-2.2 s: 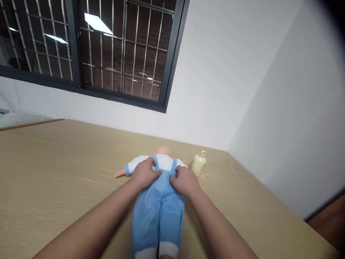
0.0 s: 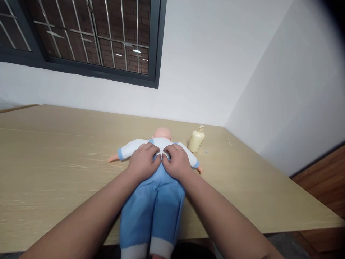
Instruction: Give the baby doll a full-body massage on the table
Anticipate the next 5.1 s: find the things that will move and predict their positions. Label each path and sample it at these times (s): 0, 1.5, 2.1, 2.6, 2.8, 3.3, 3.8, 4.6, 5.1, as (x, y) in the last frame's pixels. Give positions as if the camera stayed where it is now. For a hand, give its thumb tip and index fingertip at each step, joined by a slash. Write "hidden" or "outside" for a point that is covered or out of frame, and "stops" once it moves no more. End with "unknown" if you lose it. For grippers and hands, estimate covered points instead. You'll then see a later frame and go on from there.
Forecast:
left hand: (159, 155)/(159, 155) (160, 152)/(160, 153) (162, 152)/(160, 151) (161, 153)/(161, 148) (161, 153)/(161, 147) (161, 152)/(161, 145) (157, 150)/(156, 144) (161, 154)/(160, 143) (153, 149)/(148, 150)
right hand: (165, 155)/(165, 155) (165, 151)/(164, 153) (165, 152)/(163, 151) (164, 152)/(163, 149) (164, 152)/(163, 147) (164, 150)/(165, 146) (164, 151)/(165, 144) (162, 156)/(161, 144) (168, 149)/(174, 144)

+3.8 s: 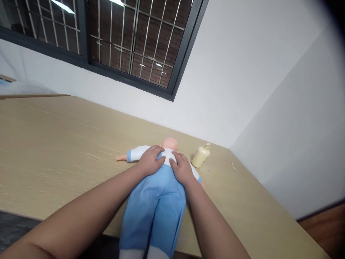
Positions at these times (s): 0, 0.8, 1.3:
left hand: (165, 157)/(165, 151) (168, 162)/(168, 151) (163, 155)/(157, 155)
right hand: (171, 159)/(172, 153) (169, 163)/(169, 152) (175, 158)/(181, 154)

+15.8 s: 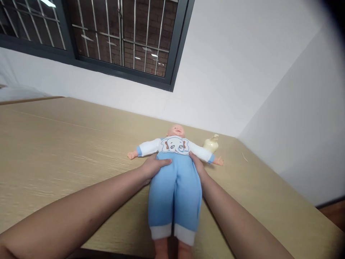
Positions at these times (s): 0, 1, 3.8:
baby doll in blue overalls: (176, 173) (170, 182) (166, 196)
left hand: (173, 160)/(171, 153) (166, 149)/(162, 148) (176, 142)/(174, 141)
right hand: (190, 150)/(181, 150) (187, 153)/(188, 153) (178, 144)/(177, 139)

